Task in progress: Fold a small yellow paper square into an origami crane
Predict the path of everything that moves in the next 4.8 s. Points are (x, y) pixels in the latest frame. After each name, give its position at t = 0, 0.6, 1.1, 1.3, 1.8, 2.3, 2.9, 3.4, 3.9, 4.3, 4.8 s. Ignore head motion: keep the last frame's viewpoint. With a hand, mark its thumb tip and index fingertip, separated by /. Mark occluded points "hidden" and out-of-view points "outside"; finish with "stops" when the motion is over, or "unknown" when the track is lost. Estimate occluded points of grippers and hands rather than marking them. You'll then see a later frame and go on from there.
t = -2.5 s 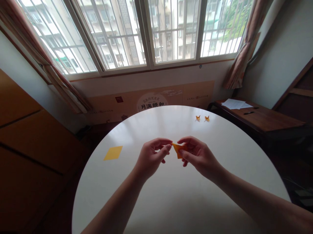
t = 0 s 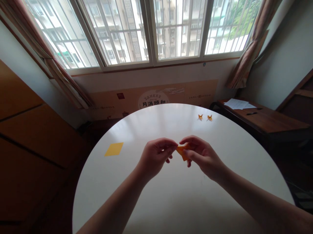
left hand: (176, 148)/(178, 148) (175, 145)/(177, 144) (180, 147)/(181, 147) (179, 147)/(181, 147) (177, 143)/(178, 143) (171, 142)/(173, 142) (174, 149)/(173, 156) (166, 141)/(167, 149) (173, 146)/(173, 153) (170, 142)/(171, 146) (171, 151)/(172, 154)
right hand: (183, 153)/(180, 146) (180, 151)/(180, 146) (181, 148)/(181, 145) (181, 149)/(181, 145) (181, 149)/(181, 145) (181, 150)/(180, 146) (179, 153)/(177, 150) (180, 152)/(178, 148) (178, 152)/(177, 147) (178, 150)/(181, 150) (179, 158)/(176, 150)

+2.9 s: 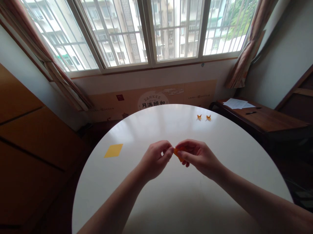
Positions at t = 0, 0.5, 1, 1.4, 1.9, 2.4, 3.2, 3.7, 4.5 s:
partly folded yellow origami paper: (179, 154) (177, 152) (178, 152) (178, 152) (178, 156) (181, 160) (186, 175) (183, 174) (183, 174)
left hand: (172, 149)/(172, 157) (165, 142)/(166, 150) (172, 147)/(171, 154) (168, 142)/(169, 146) (169, 152)/(171, 155) (170, 151)/(170, 154) (178, 190)/(182, 187) (178, 200)/(190, 186) (179, 198)/(187, 181)
right hand: (177, 153)/(176, 150) (178, 152)/(177, 148) (177, 152)/(176, 148) (177, 151)/(180, 150) (178, 158)/(175, 150) (179, 156)/(179, 158) (185, 173)/(188, 176) (186, 172)/(184, 177) (188, 173)/(186, 175)

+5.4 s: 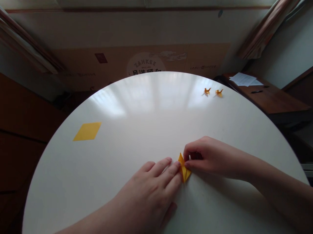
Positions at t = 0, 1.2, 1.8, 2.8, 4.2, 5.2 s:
left hand: (176, 200)/(186, 176) (180, 203)/(186, 177) (183, 208)/(185, 180) (183, 207)/(185, 182) (183, 209)/(186, 181) (176, 189)/(176, 182)
right hand: (188, 165)/(189, 167) (190, 167)/(185, 173) (190, 165)/(187, 171) (189, 162)/(183, 166) stops

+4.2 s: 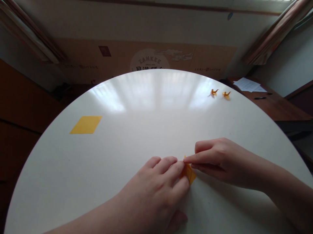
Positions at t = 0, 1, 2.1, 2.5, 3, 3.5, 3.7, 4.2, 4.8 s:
partly folded yellow origami paper: (188, 171) (186, 174) (182, 176) (182, 176) (181, 177) (181, 167) (181, 161) (181, 148) (181, 151)
left hand: (186, 217)/(190, 185) (179, 194)/(179, 186) (171, 145)/(156, 152) (167, 149)/(154, 155) (165, 152)/(156, 157) (183, 164)/(178, 166) (182, 155)/(178, 161) (181, 148)/(179, 152) (183, 147)/(178, 154)
right hand: (194, 165)/(185, 167) (191, 168)/(187, 166) (185, 153)/(182, 150) (187, 166)/(176, 159) (189, 179)/(185, 173) (187, 168)/(187, 165) (187, 160)/(182, 154) (184, 156)/(182, 160) (181, 162)/(181, 165)

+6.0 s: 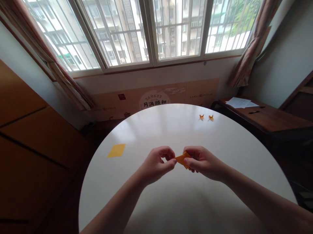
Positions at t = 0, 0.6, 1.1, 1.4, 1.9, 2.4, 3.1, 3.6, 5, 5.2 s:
partly folded yellow origami paper: (183, 160) (182, 161) (181, 156) (181, 156) (186, 150) (183, 156) (181, 162) (184, 156) (181, 160) (178, 158)
left hand: (177, 162)/(175, 163) (181, 169)/(178, 168) (178, 165)/(178, 165) (176, 166)/(177, 166) (174, 163)/(174, 163) (179, 157)/(176, 159) (177, 161)/(176, 165) (170, 160)/(170, 162) (180, 162)/(179, 163) (178, 156)/(175, 161)
right hand: (185, 163)/(188, 166) (186, 164)/(193, 167) (182, 162)/(184, 165) (184, 163)/(187, 166) (189, 156)/(191, 160) (182, 162)/(186, 166) (179, 160)/(180, 165) (183, 153)/(184, 157) (180, 160)/(182, 163) (179, 159)/(179, 162)

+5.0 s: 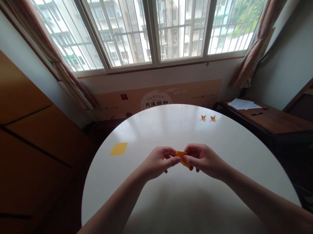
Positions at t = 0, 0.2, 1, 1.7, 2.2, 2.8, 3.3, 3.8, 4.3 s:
partly folded yellow origami paper: (182, 158) (180, 156) (179, 158) (180, 159) (183, 153) (178, 147) (179, 155) stops
left hand: (182, 160)/(180, 161) (180, 154)/(177, 159) (181, 154)/(179, 156) (175, 160)/(176, 164) (176, 153)/(177, 155) (183, 154)/(181, 156) (181, 152)/(180, 157) (183, 155)/(181, 158) (180, 154)/(179, 157)
right hand: (182, 158)/(183, 161) (180, 157)/(181, 160) (180, 156)/(183, 160) (182, 157)/(183, 162) (184, 151)/(186, 155) (180, 152)/(180, 154) (180, 155)/(181, 157) (185, 159)/(184, 159) (186, 162)/(184, 163)

